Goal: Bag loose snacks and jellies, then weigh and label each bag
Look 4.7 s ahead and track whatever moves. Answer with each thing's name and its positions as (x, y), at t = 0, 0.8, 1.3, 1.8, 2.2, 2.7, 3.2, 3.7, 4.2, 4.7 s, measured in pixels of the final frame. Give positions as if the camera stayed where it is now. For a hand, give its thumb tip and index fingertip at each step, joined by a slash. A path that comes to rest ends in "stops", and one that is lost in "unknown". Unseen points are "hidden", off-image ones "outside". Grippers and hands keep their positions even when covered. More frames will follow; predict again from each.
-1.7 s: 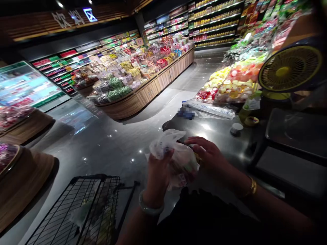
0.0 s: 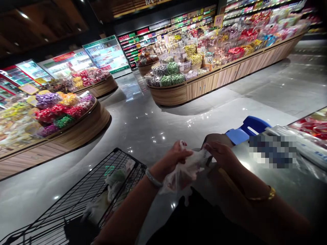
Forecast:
translucent plastic bag of snacks: (183, 174) (175, 148) (137, 137) (79, 128) (53, 134) (55, 159) (73, 180) (90, 186) (80, 180) hidden
left hand: (194, 153)/(188, 148) (184, 135)/(185, 138) (154, 131)/(156, 127) (103, 117)/(104, 118) (67, 137)/(60, 139) (67, 164)/(68, 163) (71, 189)/(74, 184) (93, 185)/(93, 186) (102, 162)/(101, 157) (123, 118)/(107, 105)
right hand: (203, 147)/(202, 151) (185, 137)/(187, 141) (156, 136)/(154, 127) (107, 116)/(110, 119) (84, 126)/(86, 128) (64, 152)/(63, 152) (112, 149)/(116, 149) (126, 151)/(130, 151) (126, 140)/(133, 136) (128, 115)/(134, 96)

